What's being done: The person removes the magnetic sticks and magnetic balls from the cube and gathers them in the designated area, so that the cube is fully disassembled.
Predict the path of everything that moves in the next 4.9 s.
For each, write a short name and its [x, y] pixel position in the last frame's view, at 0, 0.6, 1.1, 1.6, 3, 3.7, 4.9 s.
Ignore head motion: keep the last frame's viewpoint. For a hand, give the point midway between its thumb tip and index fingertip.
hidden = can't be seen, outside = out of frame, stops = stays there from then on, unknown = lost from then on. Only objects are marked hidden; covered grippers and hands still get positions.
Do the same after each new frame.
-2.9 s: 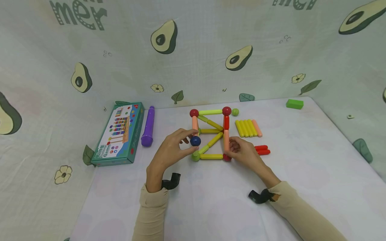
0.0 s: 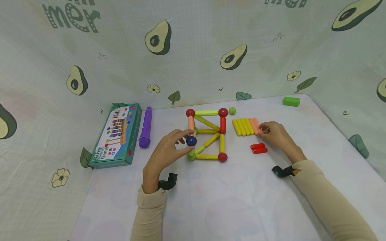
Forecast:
short red magnetic stick: [223, 125] [223, 125] [222, 125] [224, 123] [258, 148] [263, 156] [252, 146]
short red magnetic stick: [258, 146] [258, 146] [258, 146] hidden hidden [257, 147] [248, 138]
short red magnetic stick: [260, 151] [260, 151] [260, 151] hidden hidden [258, 152] [250, 141]
right hand: [262, 131] [254, 124] [227, 122] [227, 124] [262, 151] [267, 158] [256, 143]

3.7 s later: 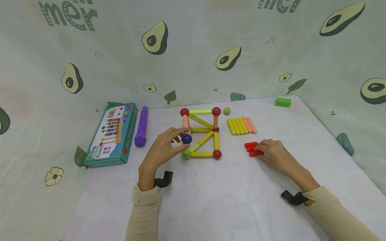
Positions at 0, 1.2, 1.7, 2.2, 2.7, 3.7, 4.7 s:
short red magnetic stick: [256, 153] [246, 144] stops
short red magnetic stick: [251, 145] [242, 137] stops
short red magnetic stick: [252, 149] [244, 140] stops
dark blue magnetic ball: [186, 139] [186, 139] [186, 139] [182, 137] [184, 138] [186, 136] [208, 125]
right hand: [260, 156] [250, 141] [225, 146] [214, 158] [216, 150] [187, 139] [213, 127]

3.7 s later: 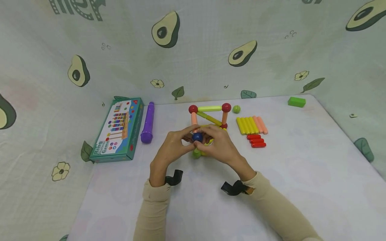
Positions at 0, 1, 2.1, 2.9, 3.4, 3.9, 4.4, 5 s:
dark blue magnetic ball: [197, 137] [222, 126] [247, 107] [251, 110] stops
long lime magnetic stick: hidden [196, 146] [198, 145] [197, 147] [196, 147] [196, 147] [198, 146] [221, 140]
right hand: [197, 139] [225, 128] [248, 108] [257, 108] [233, 128] [203, 151] [197, 153] [220, 149]

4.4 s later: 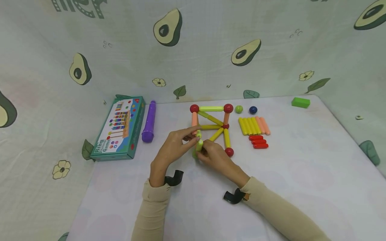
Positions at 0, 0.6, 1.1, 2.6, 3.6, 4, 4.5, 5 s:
long lime magnetic stick: [199, 146] [223, 141] [259, 117] [271, 124] stops
short lime magnetic stick: [199, 135] [198, 135] [199, 135] [200, 135] [199, 135] [199, 136] [204, 134] [209, 126]
right hand: [199, 153] [222, 149] [261, 126] [276, 129] [219, 136] [199, 136] [202, 136] [208, 132]

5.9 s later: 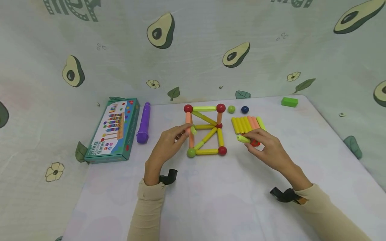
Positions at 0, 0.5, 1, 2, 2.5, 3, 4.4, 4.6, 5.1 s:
short lime magnetic stick: [244, 139] [253, 144] [255, 147] stops
long lime magnetic stick: [193, 130] [193, 130] [193, 130] [194, 130] [193, 130] [193, 130] [191, 131] [192, 133] [209, 129]
right hand: [247, 143] [259, 148] [261, 150] [251, 149] [217, 138] [203, 131] [189, 133] [191, 135] [210, 134]

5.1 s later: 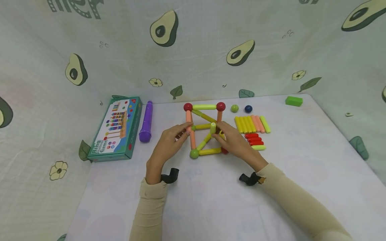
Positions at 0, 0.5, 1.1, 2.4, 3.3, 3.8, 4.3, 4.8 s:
long lime magnetic stick: [213, 129] [245, 122] [267, 116] [269, 124] stops
long pink magnetic stick: [189, 120] [189, 120] [189, 120] [189, 120] [189, 120] [189, 120] [192, 126] [193, 140]
left hand: [191, 129] [192, 129] [192, 129] [192, 129] [182, 109] [189, 107] stops
right hand: [214, 134] [245, 127] [270, 119] [273, 125] [232, 123] [197, 126] [194, 128] [194, 145]

